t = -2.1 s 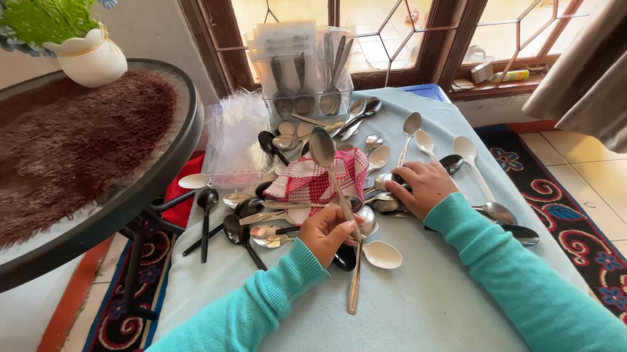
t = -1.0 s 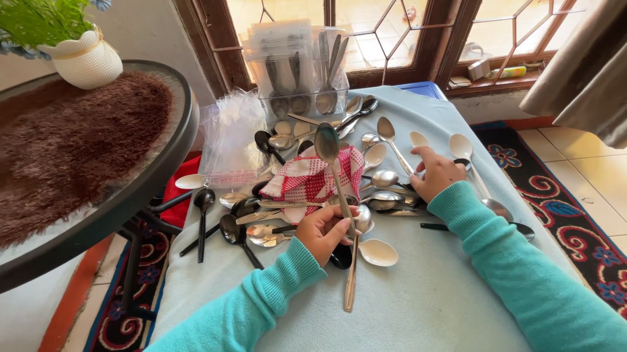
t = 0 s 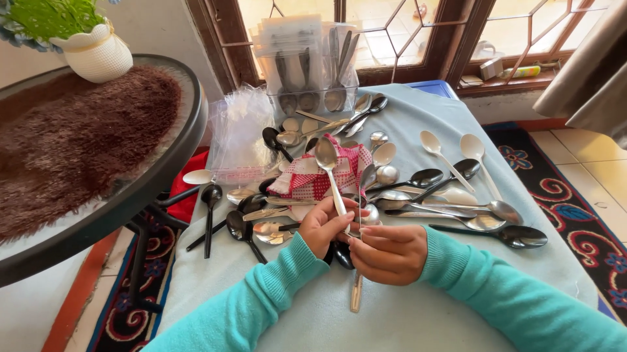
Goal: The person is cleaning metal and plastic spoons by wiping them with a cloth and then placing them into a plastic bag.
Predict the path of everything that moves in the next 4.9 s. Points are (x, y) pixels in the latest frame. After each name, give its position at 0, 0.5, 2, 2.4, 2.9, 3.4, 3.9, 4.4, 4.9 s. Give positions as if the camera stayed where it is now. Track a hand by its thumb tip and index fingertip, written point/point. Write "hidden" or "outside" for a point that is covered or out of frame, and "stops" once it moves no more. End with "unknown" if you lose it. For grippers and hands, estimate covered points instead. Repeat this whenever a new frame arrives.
long metal spoon: (333, 182) (318, 178) (353, 291) (294, 212) (314, 168) (351, 201) (357, 209) (362, 209) (361, 215)
long metal spoon: (362, 200) (356, 185) (384, 204) (374, 202) (376, 220) (378, 237) (381, 238) (387, 237) (376, 251)
red and white checkered cloth: (318, 174) (318, 174) (371, 176) (381, 168) (392, 188) (416, 197) (415, 198) (410, 199) (412, 209)
left hand: (351, 214)/(356, 207) (348, 214)/(342, 197) (350, 239)/(361, 220) (355, 235)/(359, 204) (356, 241)/(355, 252) (352, 262)/(371, 242) (358, 261)/(383, 237) (358, 261)/(382, 242) (359, 265)/(385, 249)
right hand: (360, 254)/(356, 255) (346, 250)/(331, 256) (362, 218)/(376, 200) (392, 182)/(416, 145) (355, 276)/(337, 243) (390, 206)/(376, 185) (397, 206)/(379, 183) (416, 177)/(393, 182) (391, 210)/(366, 201)

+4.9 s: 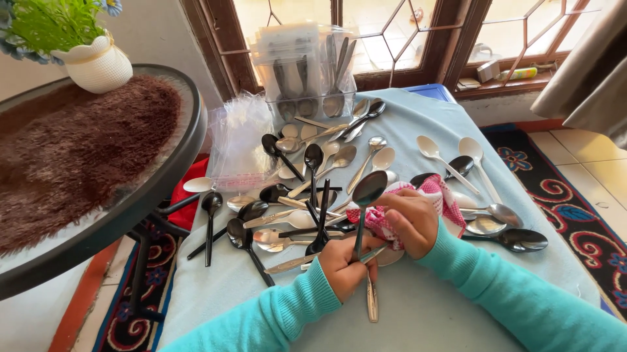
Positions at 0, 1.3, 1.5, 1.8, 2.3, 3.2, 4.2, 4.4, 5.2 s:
long metal spoon: (362, 217) (345, 213) (357, 209) (359, 206) (382, 233) (367, 210) (403, 288) (402, 287) (393, 288)
long metal spoon: (377, 252) (390, 247) (388, 247) (395, 249) (395, 250) (396, 251) (388, 260) hidden hidden
red and white checkered cloth: (411, 210) (401, 206) (403, 204) (443, 178) (364, 203) (424, 179) (384, 217) (397, 212) (406, 210)
left hand: (361, 266)/(386, 250) (363, 268)/(385, 243) (357, 266)/(381, 238) (359, 268)/(382, 243) (378, 278)/(374, 276) (362, 254)/(377, 229) (374, 277)/(389, 277) (379, 279)/(373, 284) (383, 273)/(383, 278)
right hand: (391, 212)/(366, 203) (419, 175)/(389, 192) (422, 173)/(391, 187) (499, 150)/(442, 147) (385, 265)/(359, 205) (466, 163)/(467, 148) (417, 188)/(397, 195) (392, 259)/(368, 234) (377, 269)/(365, 247)

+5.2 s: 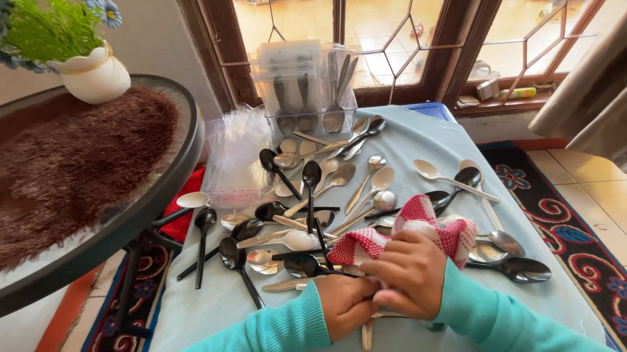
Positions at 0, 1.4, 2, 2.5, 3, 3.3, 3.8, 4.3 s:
long metal spoon: (392, 315) (342, 217) (347, 222) (347, 226) (362, 229) (388, 245) (376, 233) (382, 293)
long metal spoon: hidden (377, 235) (377, 258) (378, 266) (396, 268) (402, 269) (408, 266) hidden
red and white checkered cloth: (407, 235) (430, 199) (390, 208) (401, 221) (401, 237) (418, 233) (459, 197) (420, 205)
left hand: (382, 299)/(381, 303) (351, 249)/(359, 240) (365, 266)/(364, 242) (365, 267)/(364, 243) (372, 271)/(375, 248) (380, 284)/(384, 255) (372, 277)/(382, 259) (374, 289)/(370, 274)
right hand: (376, 298)/(364, 271) (483, 177)/(462, 170) (395, 239)/(387, 200) (387, 271)/(367, 222) (430, 201)/(386, 210) (461, 180)/(418, 195) (527, 174)/(493, 166) (385, 298)/(365, 248)

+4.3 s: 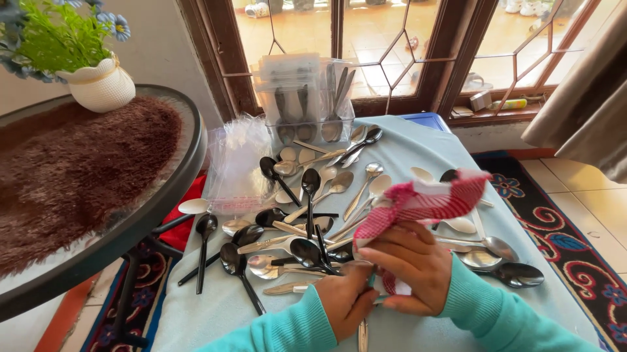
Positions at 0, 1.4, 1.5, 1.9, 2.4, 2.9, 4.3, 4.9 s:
long metal spoon: (380, 298) (407, 319) (408, 319) (410, 318) (413, 298) (328, 228) (402, 231) (401, 232)
long metal spoon: hidden hidden hidden (389, 293) (407, 274) (344, 209) (407, 236) (405, 237)
red and white checkered cloth: (416, 210) (403, 249) (401, 246) (404, 254) (442, 239) (403, 258) (411, 290) (411, 290)
left hand: (372, 294)/(368, 279) (374, 306)/(383, 294) (376, 305)/(383, 295) (376, 309)/(377, 295) (370, 293)/(384, 282) (340, 262)/(341, 234) (242, 204)/(241, 202) (241, 200)/(240, 197)
right hand: (384, 301)/(363, 252) (409, 239)/(397, 230) (405, 246)/(395, 236) (395, 244)/(387, 249) (459, 191)/(447, 207) (400, 261)/(369, 247) (403, 222)/(388, 236) (400, 221)/(384, 237)

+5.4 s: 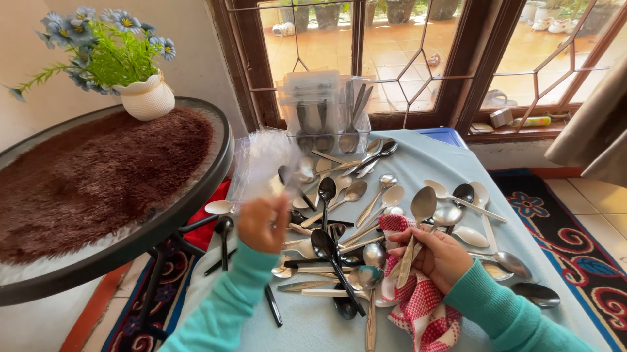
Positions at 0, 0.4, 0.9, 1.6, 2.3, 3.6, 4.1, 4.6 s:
long metal spoon: (413, 235) (433, 231) (440, 238) (424, 239) (419, 239) (472, 214) (454, 235) (412, 240)
long metal spoon: (424, 238) (439, 245) (432, 228) (413, 238) (411, 243) (479, 210) (444, 227) (404, 245)
small clear plastic bag: (266, 176) (409, 222) (373, 230) (364, 243) (370, 252) (313, 237) (351, 274) (373, 307)
left hand: (287, 202)/(287, 202) (364, 265)/(365, 254) (334, 231)/(335, 227) (340, 243)/(330, 233) (354, 258)/(345, 246) (290, 217)/(284, 209) (273, 205)/(332, 220) (361, 265)/(357, 259)
right hand: (414, 228)/(399, 238) (426, 235)/(430, 251) (415, 232)/(429, 242) (389, 262)/(392, 245) (390, 263)/(381, 252) (439, 211)/(462, 215) (430, 238)/(443, 233) (392, 273)/(408, 268)

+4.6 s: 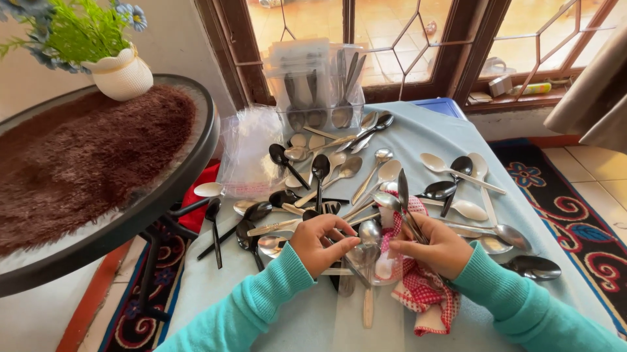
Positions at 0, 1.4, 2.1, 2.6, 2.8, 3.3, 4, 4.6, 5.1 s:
long metal spoon: (409, 215) (445, 203) (401, 226) (380, 243) (377, 240) (382, 230) (383, 232) (344, 208) (347, 215)
long metal spoon: (402, 220) (436, 196) (387, 224) (377, 245) (374, 243) (377, 235) (375, 234) (342, 214) (344, 221)
small clear plastic bag: (370, 284) (324, 215) (311, 204) (300, 193) (303, 192) (316, 194) (333, 221) (318, 203) (337, 215)
left hand: (357, 242)/(353, 236) (316, 202)/(319, 189) (306, 199)/(256, 159) (303, 196)/(266, 163) (304, 195)/(270, 163) (315, 205)/(286, 167) (343, 230)/(304, 174) (313, 205)/(276, 176) (338, 221)/(354, 211)
right hand: (390, 248)/(406, 243) (430, 191)/(427, 202) (401, 223)/(367, 227) (388, 243)/(372, 235) (382, 250)/(371, 234) (383, 242)/(386, 236) (381, 244)/(387, 243) (393, 237)/(381, 209) (398, 234)/(389, 209)

